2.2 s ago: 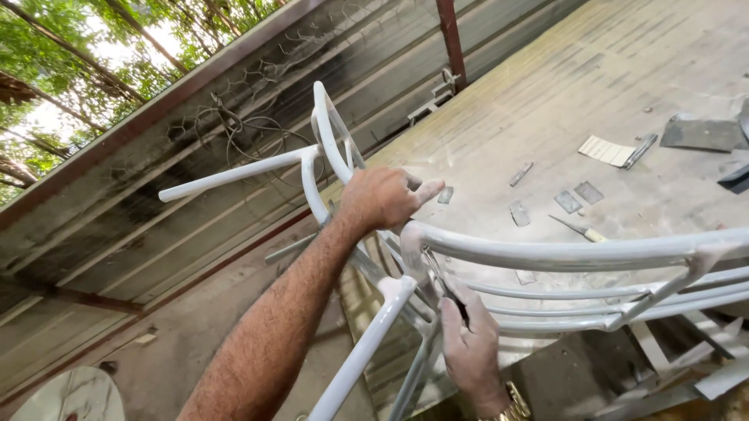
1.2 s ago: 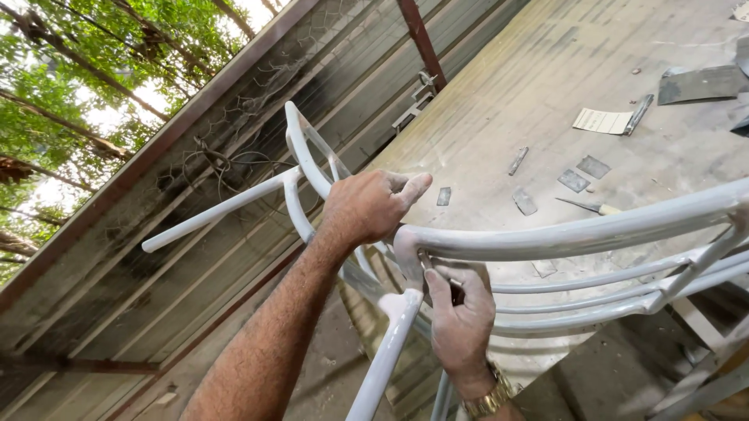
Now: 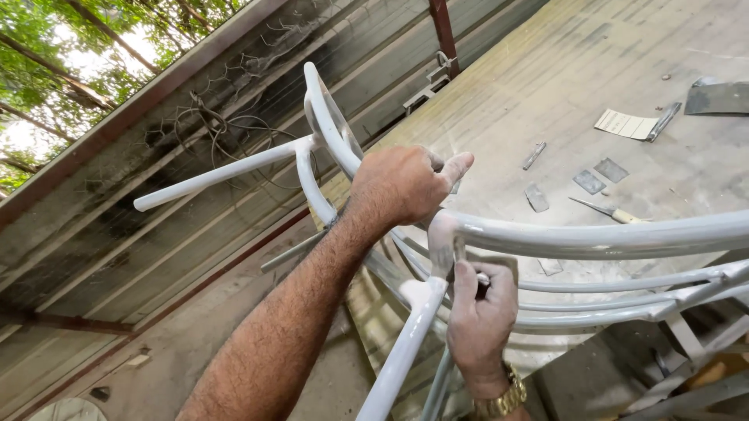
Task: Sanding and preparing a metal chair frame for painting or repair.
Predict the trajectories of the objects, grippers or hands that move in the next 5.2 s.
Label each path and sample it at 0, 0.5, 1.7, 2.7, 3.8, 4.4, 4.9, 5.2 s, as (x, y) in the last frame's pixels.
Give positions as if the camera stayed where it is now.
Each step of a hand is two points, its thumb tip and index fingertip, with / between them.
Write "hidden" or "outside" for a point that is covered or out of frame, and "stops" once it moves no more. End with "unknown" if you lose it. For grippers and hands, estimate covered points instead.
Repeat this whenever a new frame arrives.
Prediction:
left hand: (469, 161)/(430, 200) (467, 161)/(436, 195) (469, 161)/(435, 197) (470, 156)/(447, 182) (468, 156)/(439, 190) (467, 157)/(443, 182) (465, 158)/(441, 187) (464, 159)/(437, 190)
right hand: (462, 264)/(467, 271) (458, 263)/(456, 266) (460, 269)/(458, 273) (464, 272)/(460, 267) (462, 263)/(456, 256) (467, 260)/(462, 257) (463, 262)/(459, 263) (459, 263)/(455, 262)

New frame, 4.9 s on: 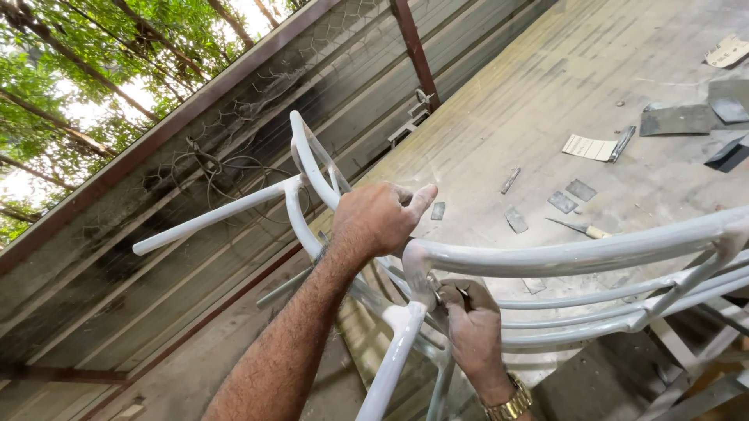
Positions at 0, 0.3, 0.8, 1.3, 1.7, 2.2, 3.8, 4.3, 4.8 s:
grey tubular metal frame: (470, 265) (471, 266) (472, 272) (470, 269) (469, 272) (471, 272) (485, 273) (493, 261) (483, 262)
rolled sandpaper stick: (437, 288) (437, 289) (438, 294) (433, 281) (436, 293) (438, 289) hidden hidden (514, 401)
left hand: (434, 192)/(417, 218) (433, 193)/(413, 222) (436, 195)/(414, 224) (434, 196)/(415, 222) (434, 197)/(410, 229) (436, 195)/(415, 224) (419, 287)/(407, 230) (431, 270)/(409, 230) (440, 216)/(410, 235)

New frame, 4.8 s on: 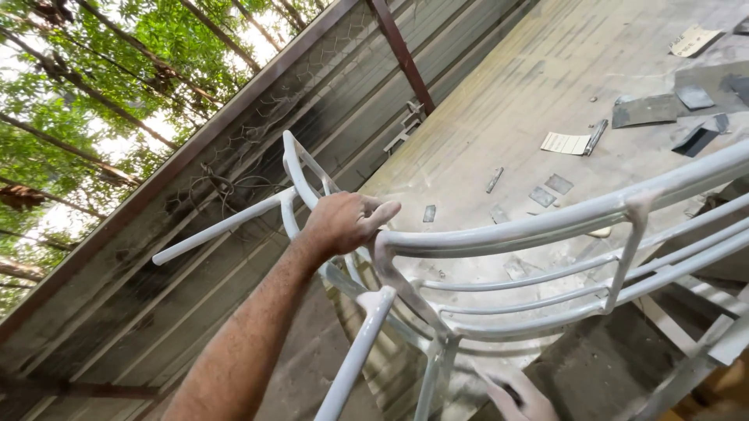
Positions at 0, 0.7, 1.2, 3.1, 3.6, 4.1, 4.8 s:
grey tubular metal frame: (442, 248) (441, 251) (435, 250) (455, 232) (423, 243) (415, 241) (428, 243)
rolled sandpaper stick: (491, 381) (406, 290) (403, 283) hidden hidden (665, 362) (618, 233)
left hand: (397, 208)/(379, 228) (399, 205)/(385, 228) (399, 207)/(381, 233) (608, 217)/(577, 214) (564, 249)/(494, 239) (549, 246)/(493, 240) (536, 237)/(529, 230)
right hand: (493, 401)/(487, 381) (407, 300)/(408, 282) (406, 292)/(406, 283) unknown

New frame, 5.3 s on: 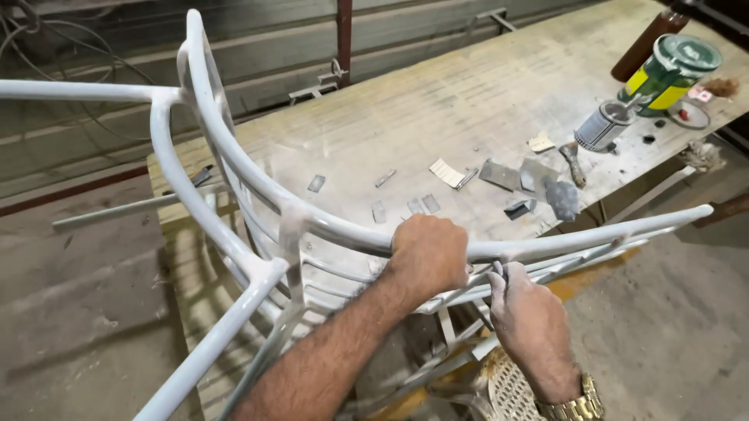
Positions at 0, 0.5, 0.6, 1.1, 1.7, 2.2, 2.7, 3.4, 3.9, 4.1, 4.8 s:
rolled sandpaper stick: (499, 272) (497, 274) (490, 272) (506, 279) (500, 276) (501, 266) (508, 275) (514, 291) (518, 275) (505, 281) (513, 263)
right hand: (492, 273)/(504, 275) (500, 284)/(483, 287) (504, 264)/(492, 272) (517, 286)/(506, 292) (507, 276)/(490, 280) (510, 266)/(498, 279) (525, 283)/(508, 295) (529, 312)/(504, 319) (519, 288)/(511, 293) (509, 290)/(503, 284) (510, 268)/(526, 264)

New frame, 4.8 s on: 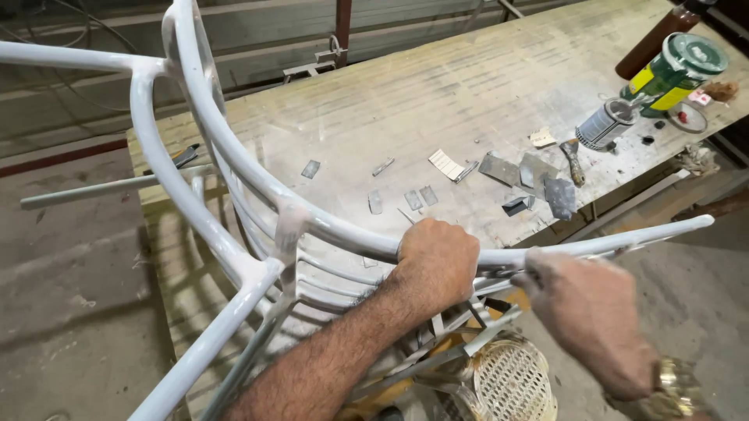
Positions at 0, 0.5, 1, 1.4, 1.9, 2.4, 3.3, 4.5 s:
rolled sandpaper stick: (518, 275) (545, 276) (513, 270) (530, 272) (507, 273) (501, 276) (509, 278) (542, 269)
left hand: (456, 284)/(449, 270) (458, 282)/(448, 270) (468, 280)/(464, 272) (470, 279)/(467, 270) (466, 275)/(461, 268) (467, 276)/(458, 269) (461, 277)/(454, 269) (458, 279)/(450, 273)
right hand: (516, 280)/(532, 276) (533, 289)/(554, 293) (519, 281)/(532, 272) (531, 282)/(546, 274) (505, 278)/(519, 279) (510, 277)/(525, 284) (515, 284)/(526, 285) (524, 279)/(547, 279)

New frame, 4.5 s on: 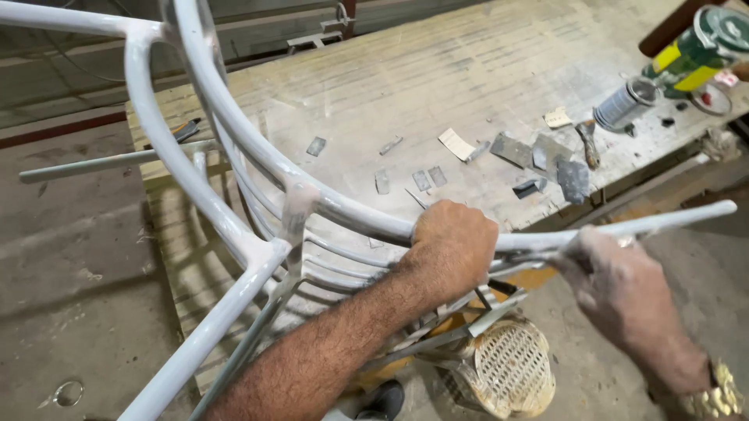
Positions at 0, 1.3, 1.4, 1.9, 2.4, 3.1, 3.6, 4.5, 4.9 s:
grey tubular metal frame: (365, 220) (353, 213) (355, 212) (349, 213) (350, 212) (353, 204) (349, 211) (401, 226) (379, 222)
rolled sandpaper stick: (558, 257) (537, 251) (535, 251) (546, 251) (518, 260) (533, 247) (538, 252) (472, 385) (512, 314)
left hand: (471, 265)/(462, 259) (442, 260)/(437, 250) (442, 261)/(438, 250) (441, 261)/(436, 249) (440, 257)/(436, 248) (445, 253)/(439, 244) (444, 253)/(438, 245) (538, 268)/(519, 290) (487, 270)/(513, 259)
right hand: (539, 268)/(563, 268) (532, 266)/(529, 258) (541, 253)/(549, 262) (545, 254)/(558, 245) (529, 256)/(545, 269) (534, 249)/(557, 253) (553, 255)/(573, 259) (483, 409)/(472, 392) (506, 336)/(496, 327)

